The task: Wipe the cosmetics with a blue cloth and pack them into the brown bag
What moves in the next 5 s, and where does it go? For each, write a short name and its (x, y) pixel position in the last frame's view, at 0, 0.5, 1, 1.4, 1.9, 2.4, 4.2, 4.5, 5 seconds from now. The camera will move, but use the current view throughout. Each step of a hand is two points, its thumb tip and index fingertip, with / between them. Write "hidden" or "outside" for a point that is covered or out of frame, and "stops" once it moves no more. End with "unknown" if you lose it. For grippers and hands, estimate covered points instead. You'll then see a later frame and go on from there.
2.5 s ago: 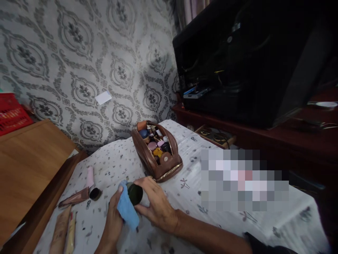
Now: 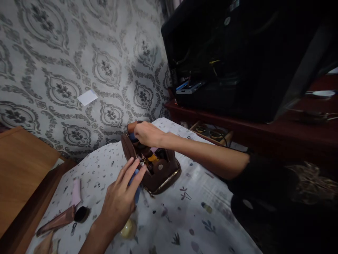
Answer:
blue cloth: (137, 190) (132, 190) (106, 228) (128, 230) (117, 236) (115, 242) outside (126, 233) hidden
small jar with pale yellow lid: (127, 229) (127, 229) (127, 229) (127, 230) (127, 233) (127, 235) (119, 234) (121, 204) (138, 170)
left hand: (126, 183)/(147, 166) (124, 183)/(136, 165) (103, 219)/(113, 198) (128, 231)/(129, 211) (120, 217)/(117, 229) (121, 223)/(116, 225) (113, 212)/(119, 211) (124, 201)/(122, 186) (125, 189)/(138, 168)
right hand: (139, 136)/(137, 139) (141, 149)/(150, 154) (134, 228)/(133, 224) (136, 229)/(132, 226) (126, 243)/(127, 231) outside/(127, 229) outside/(119, 227) (117, 223)/(120, 197) (137, 179)/(138, 164)

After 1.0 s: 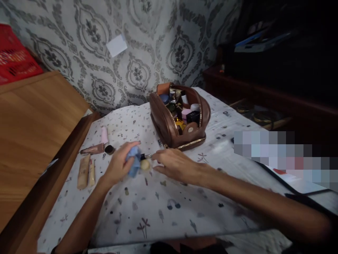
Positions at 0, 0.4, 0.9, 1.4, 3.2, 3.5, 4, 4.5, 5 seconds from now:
blue cloth: (134, 160) (147, 168) (142, 167) (140, 170) (134, 176) (152, 165) hidden hidden hidden
small jar with pale yellow lid: (145, 165) (146, 166) (148, 167) (150, 169) (144, 166) (154, 143) (177, 120) (179, 103) (178, 108)
left hand: (132, 154)/(140, 143) (147, 168)/(150, 157) (145, 156)/(141, 163) (146, 160)/(140, 161) (140, 152)/(143, 154) (153, 145)/(152, 135) (152, 139)/(168, 124) (155, 136)/(171, 124) (155, 136)/(171, 124)
right hand: (155, 166)/(153, 165) (153, 169)/(151, 167) (146, 173)/(147, 167) (143, 182)/(149, 165) (143, 178)/(145, 161) (152, 154)/(154, 139) (175, 127)/(176, 116) (179, 108)/(179, 103) (175, 111)/(175, 112)

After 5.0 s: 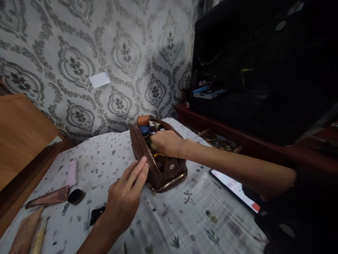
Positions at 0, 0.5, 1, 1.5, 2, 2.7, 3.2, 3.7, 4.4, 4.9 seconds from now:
left hand: (135, 179)/(152, 164) (132, 178)/(148, 165) (130, 180)/(148, 165) (127, 185)/(148, 165) (124, 188)/(148, 164) (125, 187)/(148, 164) (127, 185)/(150, 162) (130, 182)/(152, 161) stops
right hand: (155, 145)/(155, 144) (153, 148)/(152, 145) (156, 142)/(157, 144) (157, 144)/(155, 144) (155, 148)/(153, 148) (159, 149)/(157, 148) (157, 150)/(156, 148) (163, 172)/(158, 169) (160, 163)/(164, 164) unknown

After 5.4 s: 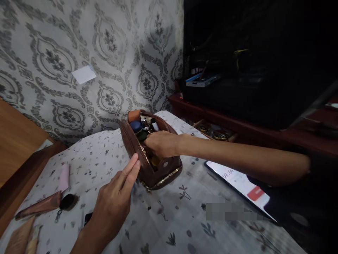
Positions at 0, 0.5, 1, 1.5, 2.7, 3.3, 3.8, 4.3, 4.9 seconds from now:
blue cloth: hidden (135, 186) (96, 203) (40, 214) (125, 221) (122, 232) (110, 234) (116, 234) (133, 226)
small jar with black lid: (68, 202) (68, 202) (68, 202) (68, 202) hidden hidden hidden (108, 206) (129, 179)
left hand: (121, 182)/(142, 160) (121, 183)/(142, 159) (85, 190)/(98, 173) (25, 204)/(30, 194) (111, 222)/(120, 212) (107, 211)/(114, 201) (113, 204)/(114, 200) (109, 205)/(110, 192) (116, 192)/(117, 174)
right hand: (153, 150)/(151, 151) (151, 148)/(148, 147) (139, 133)/(148, 141) (104, 220)/(124, 225) (119, 207)/(118, 219) (120, 232)/(112, 218) outside/(111, 231) (122, 231)/(115, 204) (130, 200)/(136, 166)

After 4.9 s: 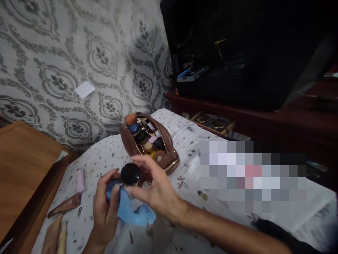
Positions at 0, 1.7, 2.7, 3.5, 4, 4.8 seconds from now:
blue cloth: (132, 210) (146, 166) (135, 170) (122, 203) (120, 208) (126, 213)
small jar with black lid: (130, 175) (138, 121) hidden hidden hidden hidden
left hand: (117, 185)/(118, 171) (150, 144)/(151, 141) (142, 148)/(141, 148) (128, 175)/(134, 174) (122, 185)/(128, 184) (125, 194)/(129, 195)
right hand: (125, 188)/(129, 162) (134, 126)/(137, 122) (146, 144)/(144, 136) (152, 155)/(148, 148) (143, 139)/(141, 137) (134, 132)/(136, 131)

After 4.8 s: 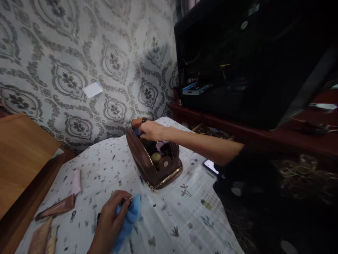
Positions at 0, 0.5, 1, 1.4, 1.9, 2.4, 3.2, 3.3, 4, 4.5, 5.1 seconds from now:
blue cloth: (129, 218) (141, 180) (139, 189) (103, 213) (120, 208) (117, 208) (101, 215) (96, 210) (89, 209) (84, 207) (114, 230)
black tube with silver cap: (99, 218) (99, 218) (99, 218) (99, 218) (120, 205) (114, 209) (108, 215) (104, 218) (102, 218) (100, 218) (91, 214)
pale pink tube: (77, 181) (77, 181) (77, 181) (77, 181) (77, 181) (77, 181) (77, 181) (77, 181) (76, 176) (97, 184) (118, 184)
left hand: (129, 198)/(131, 200) (129, 177)/(150, 162) (133, 177)/(146, 163) (101, 190)/(104, 183) (125, 208)/(122, 199) (124, 211)/(118, 200) (99, 197)/(103, 199) (95, 196)/(100, 198) (79, 189)/(74, 183) (82, 195)/(83, 186) (119, 207)/(123, 202)
right hand: (142, 136)/(142, 136) (159, 151)/(162, 154) (158, 151)/(161, 155) (137, 184)/(143, 189) (126, 199)/(124, 199) (118, 204)/(124, 197) (122, 206)/(125, 199) (122, 207)/(124, 200) (126, 206)/(125, 208) (124, 203)/(121, 202) (127, 203)/(119, 192)

